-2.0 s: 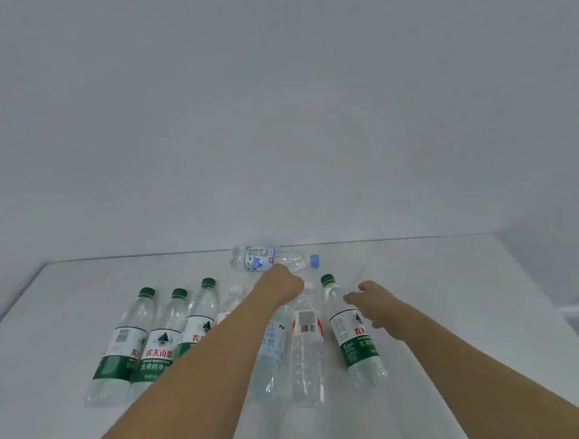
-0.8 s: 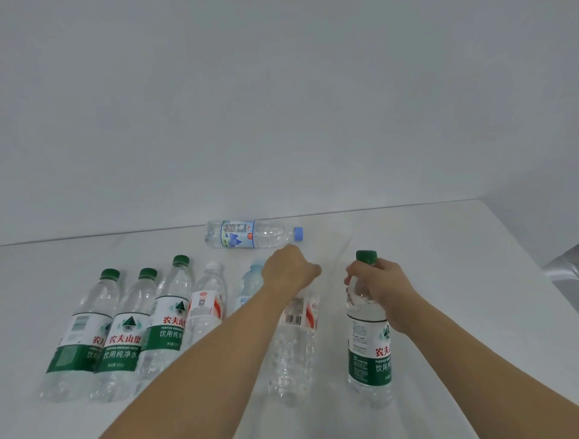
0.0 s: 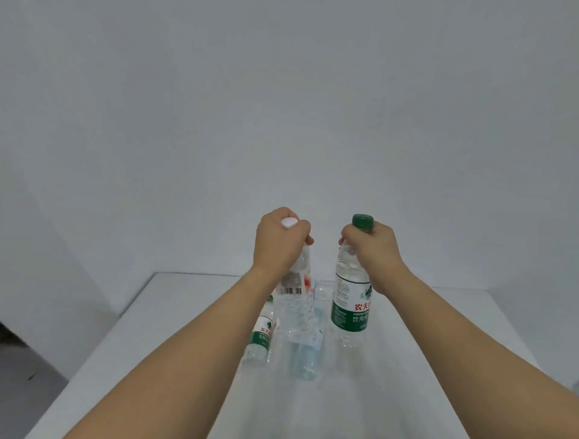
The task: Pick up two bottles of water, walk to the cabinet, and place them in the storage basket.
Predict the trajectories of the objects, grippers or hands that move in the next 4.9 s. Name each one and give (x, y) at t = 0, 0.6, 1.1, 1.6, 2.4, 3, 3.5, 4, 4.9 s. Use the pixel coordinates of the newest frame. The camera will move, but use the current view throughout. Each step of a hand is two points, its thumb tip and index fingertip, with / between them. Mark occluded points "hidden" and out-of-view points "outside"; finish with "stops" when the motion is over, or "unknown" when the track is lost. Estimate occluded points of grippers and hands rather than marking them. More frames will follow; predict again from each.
white-capped water bottle with red and white label: (294, 285) (3, 283) outside hidden outside outside outside outside outside
green-capped water bottle: (353, 285) (153, 269) outside hidden outside outside outside outside outside
left hand: (303, 231)/(303, 234) (43, 154)/(43, 158) outside unknown
right hand: (344, 235)/(343, 239) (160, 178)/(166, 190) outside outside outside outside outside outside outside

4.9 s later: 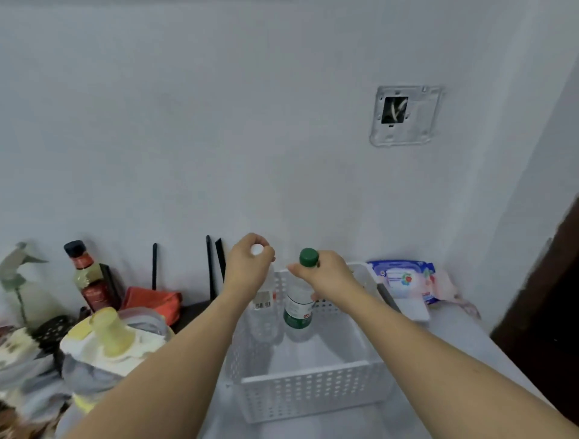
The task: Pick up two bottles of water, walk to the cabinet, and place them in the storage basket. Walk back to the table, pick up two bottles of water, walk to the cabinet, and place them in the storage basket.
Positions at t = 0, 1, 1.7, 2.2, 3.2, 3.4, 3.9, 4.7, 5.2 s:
white-capped water bottle with red and white label: (262, 299) (256, 309) (244, 321) (232, 334) hidden hidden hidden hidden hidden
green-capped water bottle: (300, 297) (280, 304) outside outside hidden hidden hidden hidden hidden
left hand: (266, 251)/(270, 250) (255, 256)/(256, 255) (344, 208)/(332, 177) (560, 256)/(543, 204) unknown
right hand: (290, 263)/(306, 273) (273, 272)/(282, 271) (449, 243)/(467, 204) outside unknown

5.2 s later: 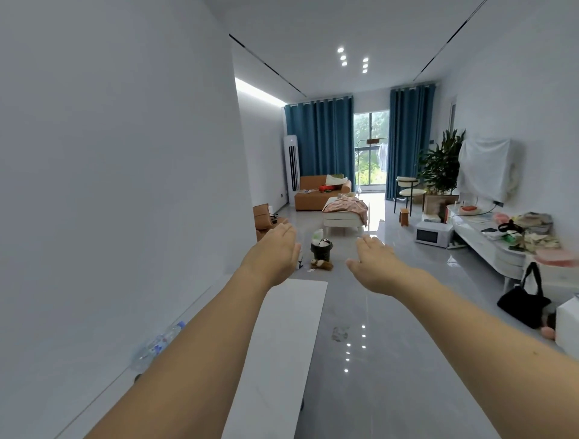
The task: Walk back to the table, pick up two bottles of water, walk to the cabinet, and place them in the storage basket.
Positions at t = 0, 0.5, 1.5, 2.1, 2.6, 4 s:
green-capped water bottle: (140, 434) (140, 434) (140, 434) (140, 434) (140, 434) (139, 324)
green-capped water bottle: hidden hidden hidden (161, 404) (161, 404) (166, 314)
left hand: (297, 241)/(294, 225) (328, 212)/(323, 202) (240, 211)/(230, 205) (151, 266)/(132, 264) (102, 398)/(101, 397) (116, 310)/(111, 318)
right hand: (348, 257)/(357, 236) (366, 226)/(371, 213) (267, 214)/(266, 206) (185, 260)/(178, 251) (142, 359)/(143, 361) (138, 307)/(143, 301)

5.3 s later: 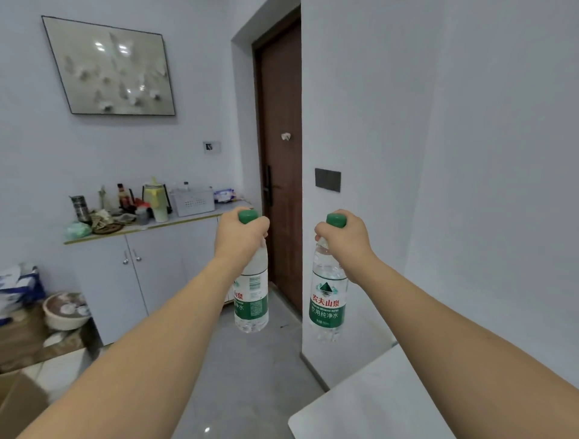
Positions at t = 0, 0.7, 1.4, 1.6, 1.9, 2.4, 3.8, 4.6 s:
green-capped water bottle: (252, 276) (184, 240) (204, 189) (200, 185) (187, 177) (180, 171) (188, 158) (194, 179)
green-capped water bottle: (329, 282) (233, 241) (233, 190) (226, 187) (207, 178) (193, 168) (193, 156) (198, 174)
left hand: (264, 226)/(261, 229) (211, 207)/(209, 210) (215, 175)/(213, 178) (211, 175)/(211, 178) (197, 169)/(196, 173) (190, 169)/(189, 170) (195, 165)/(192, 166) (197, 188)/(194, 184)
right hand: (319, 231)/(324, 229) (251, 209)/(255, 208) (242, 182)/(244, 181) (236, 182)/(238, 181) (221, 177)/(223, 175) (207, 172)/(208, 170) (196, 163)/(200, 163) (198, 184)/(201, 182)

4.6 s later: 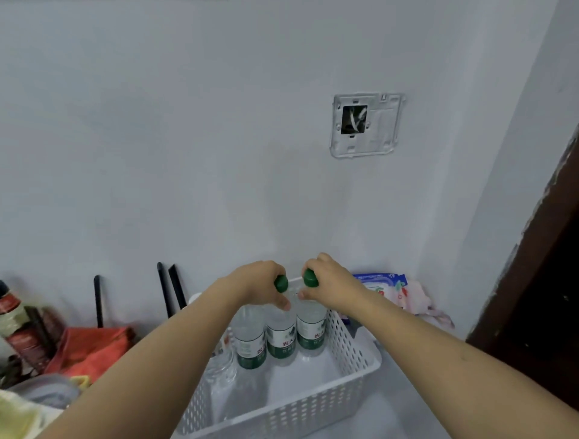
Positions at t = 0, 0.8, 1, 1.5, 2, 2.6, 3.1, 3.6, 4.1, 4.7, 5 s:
green-capped water bottle: (280, 326) outside outside outside hidden hidden hidden hidden hidden hidden hidden
green-capped water bottle: (311, 317) outside outside outside hidden hidden hidden hidden hidden hidden hidden
left hand: (289, 307)/(278, 289) (346, 227)/(330, 207) (404, 227)/(387, 210) outside unknown
right hand: (295, 294)/(304, 275) (395, 252)/(406, 222) (460, 261)/(474, 229) outside unknown

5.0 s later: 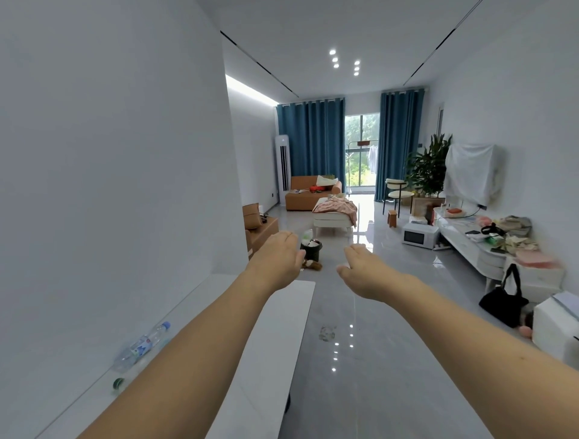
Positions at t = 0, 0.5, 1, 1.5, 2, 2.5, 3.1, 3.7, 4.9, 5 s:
green-capped water bottle: (120, 385) (120, 385) (120, 385) (120, 385) (120, 385) (120, 385) (143, 389) (120, 311) hidden hidden
white-capped water bottle with red and white label: hidden hidden hidden (172, 365) (172, 365) (172, 365) (172, 371) (158, 286) outside outside
left hand: (301, 248)/(295, 241) (296, 210)/(292, 205) (263, 207)/(259, 203) (152, 230)/(137, 226) (68, 282)/(49, 288) (117, 368)/(116, 377) (121, 374)/(121, 385) (93, 301)/(89, 302) unknown
right hand: (340, 262)/(346, 251) (323, 217)/(327, 206) (288, 213)/(291, 214) (189, 231)/(187, 223) (116, 271)/(109, 263) (145, 355)/(147, 357) (140, 374)/(145, 372) (123, 288)/(121, 293) outside unknown

